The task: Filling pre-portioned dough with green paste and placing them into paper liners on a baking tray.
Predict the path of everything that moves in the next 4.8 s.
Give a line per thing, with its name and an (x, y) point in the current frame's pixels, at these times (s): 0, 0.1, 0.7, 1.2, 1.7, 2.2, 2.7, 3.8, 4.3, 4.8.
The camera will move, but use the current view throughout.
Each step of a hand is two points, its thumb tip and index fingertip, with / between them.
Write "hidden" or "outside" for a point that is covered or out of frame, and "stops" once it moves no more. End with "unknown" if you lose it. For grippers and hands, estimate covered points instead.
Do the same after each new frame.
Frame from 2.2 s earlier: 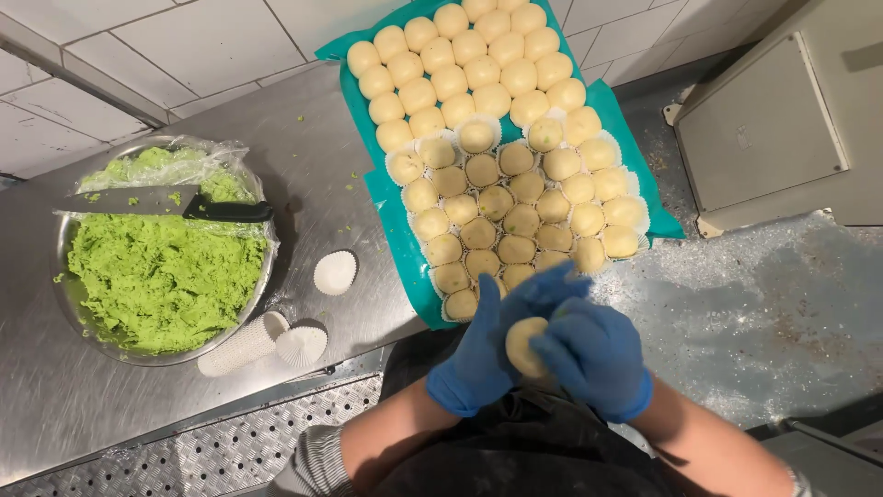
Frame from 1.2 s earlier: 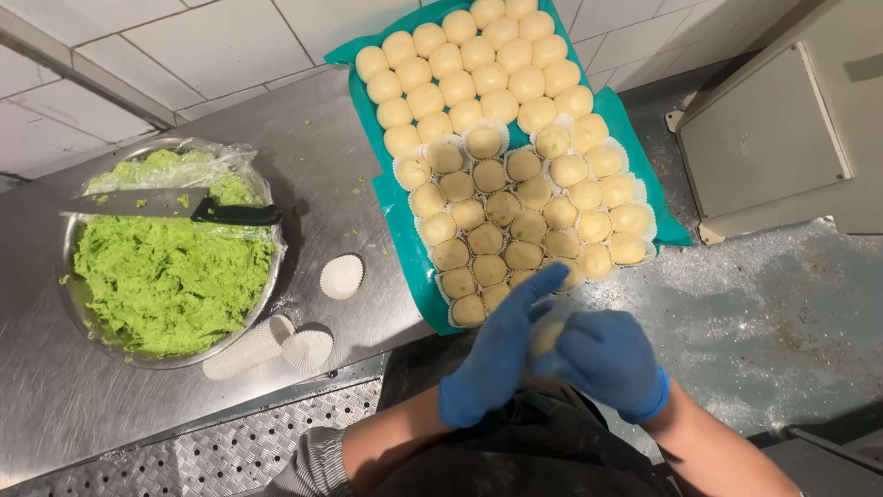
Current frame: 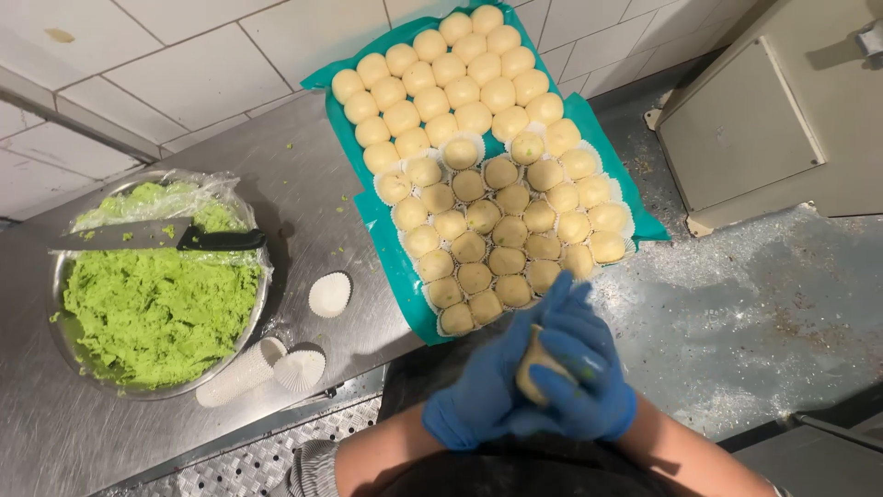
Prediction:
dough ball with green speck: (544, 370) (554, 360) (511, 341) (473, 357) (560, 331) (612, 334) (597, 336) hidden hidden (583, 333)
small stack of white paper liners: (330, 294) (330, 294) (330, 294) (330, 294) (330, 294) (302, 305) (311, 308) (508, 344) (502, 321) (531, 313)
left hand: (509, 307)/(569, 285) (493, 316)/(566, 283) (393, 266)/(514, 227) (382, 266)/(503, 238) (347, 273)/(326, 262) (351, 295)/(309, 285) (343, 307)/(324, 289) (532, 389)/(524, 313) (510, 316)/(522, 281) (522, 325)/(538, 282)
right hand: (527, 407)/(553, 345) (517, 401)/(540, 362) (465, 376)/(478, 329) (455, 388)/(449, 346) (560, 327)/(549, 308) (627, 302)/(600, 308) (607, 307)/(580, 314) (556, 323)/(556, 310) (539, 333)/(537, 280) (553, 346)/(537, 307)

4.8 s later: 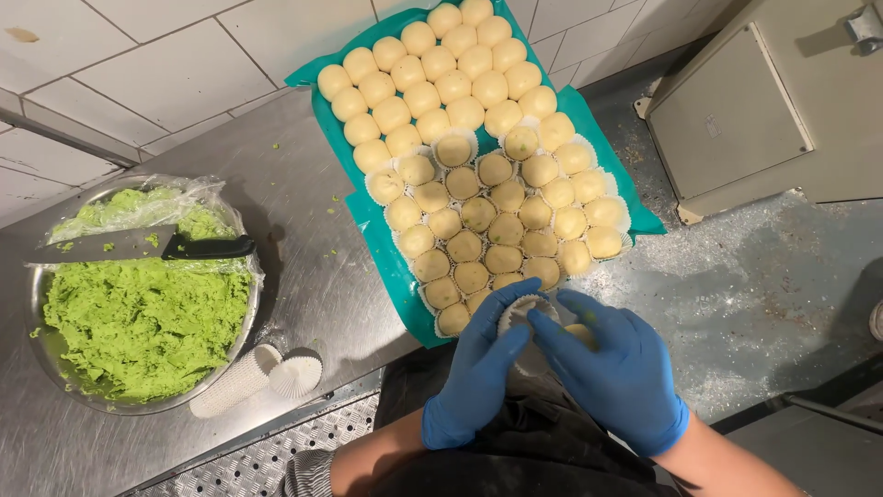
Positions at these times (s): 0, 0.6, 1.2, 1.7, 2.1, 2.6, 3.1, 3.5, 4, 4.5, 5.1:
dough ball with green speck: (579, 335) (570, 335) (561, 335) hidden hidden hidden (566, 304) (562, 305) (571, 321) (575, 295) (568, 281)
small stack of white paper liners: (528, 326) (505, 327) (510, 340) (524, 337) (530, 336) (493, 351) (349, 279) (322, 274) stops
single white paper liner: hidden hidden hidden hidden hidden hidden (525, 291) (512, 295) (513, 287) (516, 295) (355, 301)
left hand: (518, 330)/(532, 286) (494, 314)/(513, 293) (505, 337)/(521, 300) (516, 345)/(528, 301) (518, 349)/(531, 303) (486, 340)/(511, 320) (350, 281)/(332, 263) (527, 309)/(508, 256) (494, 279)/(503, 259) (491, 284)/(512, 272) (343, 294)/(336, 286)
right hand: (550, 350)/(533, 312) (540, 340)/(543, 326) (549, 343)/(525, 314) (554, 347)/(535, 322) (556, 351)/(537, 330) (533, 366)/(516, 351) (545, 297)/(552, 289) (543, 305)/(547, 289) (542, 323)/(543, 290) (549, 313)/(545, 269) (591, 305)/(595, 254)

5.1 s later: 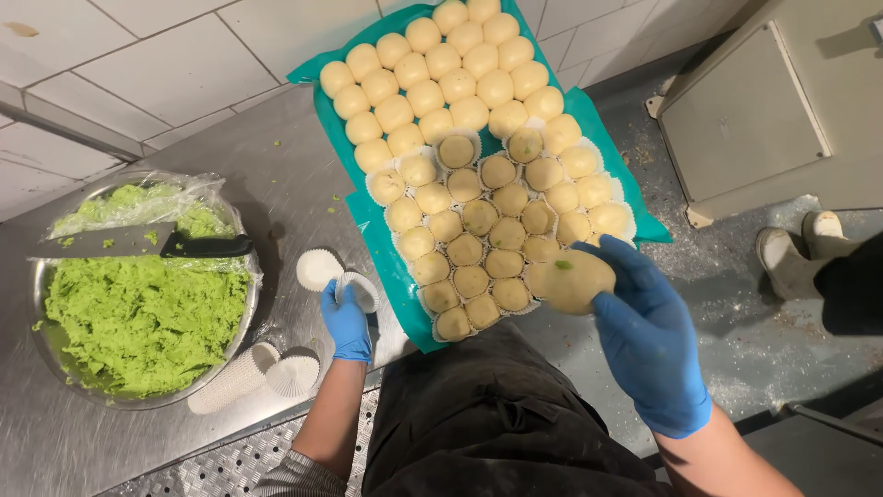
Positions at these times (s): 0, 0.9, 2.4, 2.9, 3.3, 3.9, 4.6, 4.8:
dough ball with green speck: (573, 280) (511, 338) (541, 352) (524, 332) (504, 330) (496, 340) (509, 362) (513, 370)
single white paper liner: (357, 291) (356, 312) stops
left hand: (345, 285)/(338, 276) (485, 295)/(554, 290) (519, 306)/(566, 311) (561, 352)/(556, 310) (488, 291)/(518, 288) (452, 296)/(494, 315) (433, 312)/(556, 283) (396, 317)/(511, 265)
right hand: (595, 306)/(601, 253) (523, 369)/(497, 357) (551, 366)/(567, 357) (713, 361)/(639, 309) (669, 339)/(599, 312) (573, 381)/(560, 329) (470, 432)/(470, 378) (481, 408)/(476, 358)

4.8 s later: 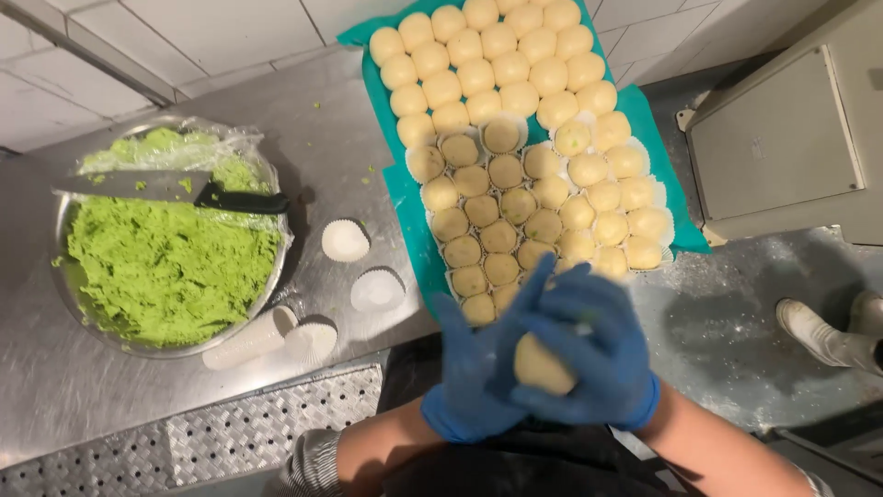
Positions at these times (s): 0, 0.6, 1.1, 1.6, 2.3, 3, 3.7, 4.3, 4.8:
dough ball with green speck: (545, 362) (559, 303) (643, 332) (551, 313) (585, 327) (580, 316) (518, 290) (661, 341) (729, 272)
small stack of white paper liners: (345, 240) (345, 240) (360, 241) (432, 257) (370, 222) (344, 238) stops
single white paper liner: (378, 291) (378, 291) (378, 291) (378, 291) (378, 291) (423, 277) (529, 277) (668, 315) (740, 246)
left hand: (432, 294)/(552, 257) (433, 244)/(447, 209) (348, 232)/(337, 227) (412, 253)/(412, 240) (361, 231)/(360, 214) (404, 277)/(400, 270) (494, 272)/(525, 254) (567, 280)/(565, 233) (596, 235)/(599, 197)
right hand: (503, 396)/(510, 345) (536, 314)/(529, 288) (700, 286)/(622, 287) (541, 304)/(526, 289) (575, 314)/(565, 296) (610, 315)/(566, 280) (526, 311)/(545, 256) (682, 324)/(666, 299) (759, 258)/(736, 238)

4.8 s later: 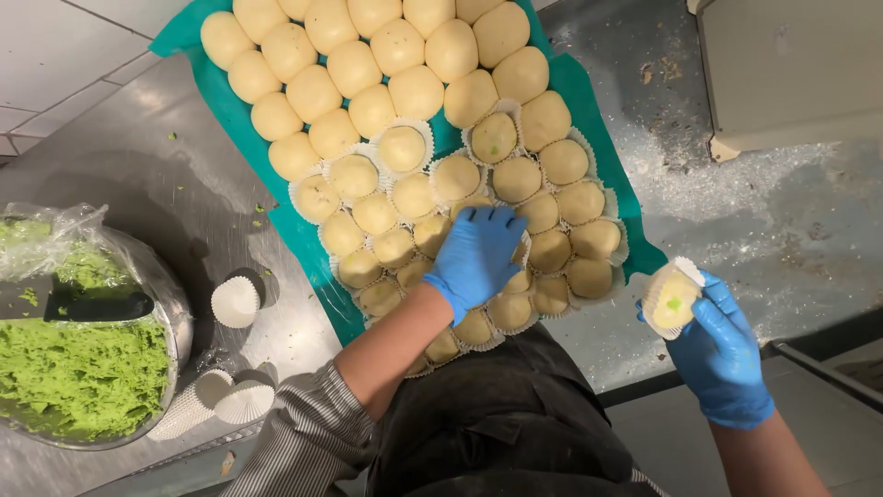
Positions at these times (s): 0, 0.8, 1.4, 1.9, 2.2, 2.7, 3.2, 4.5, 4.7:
dough ball with green speck: (672, 301) (702, 279) (468, 135) (474, 109) (457, 135) stops
plain dough portion: (470, 98) (470, 98) hidden hidden hidden (476, 114) (487, 113) (497, 227) (397, 335)
single white paper liner: (672, 300) (704, 277) (466, 136) (469, 112) (443, 143) stops
left hand: (514, 270)/(518, 220) (539, 250)/(520, 209) (416, 178)/(419, 163) (446, 177)/(438, 129) (443, 193)/(422, 140) (315, 351)/(287, 321) (421, 339)/(396, 302) (450, 336)/(419, 287) (379, 363)/(391, 288)
right hand: (699, 304)/(680, 269) (737, 280)/(717, 251) (469, 139)/(478, 103) (461, 110)/(461, 97) (477, 120)/(492, 87) (455, 107)/(498, 98) (476, 128)/(498, 86) (510, 250)/(517, 220) (458, 402)/(435, 376)

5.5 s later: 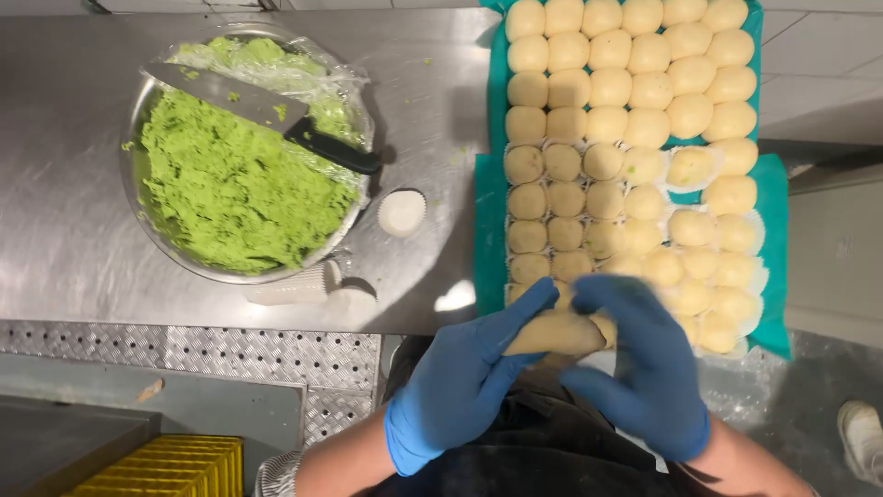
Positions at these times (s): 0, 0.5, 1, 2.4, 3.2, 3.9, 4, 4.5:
plain dough portion: (559, 335) (437, 355) (404, 372) (510, 370) (537, 421) (355, 374) (328, 364) (223, 337)
left hand: (529, 350)/(539, 276) (400, 360)/(413, 323) (375, 378)/(390, 340) (488, 381)/(497, 361) (500, 425)/(525, 386) (322, 385)/(333, 351) (289, 390)/(305, 326) (173, 337)/(252, 303)
right hand: (579, 360)/(593, 293) (441, 361)/(451, 330) (401, 389)/(425, 359) (658, 346)/(657, 308) (552, 439)/(563, 397) (377, 390)/(373, 348) (368, 356)/(358, 334) (279, 285)/(269, 232)

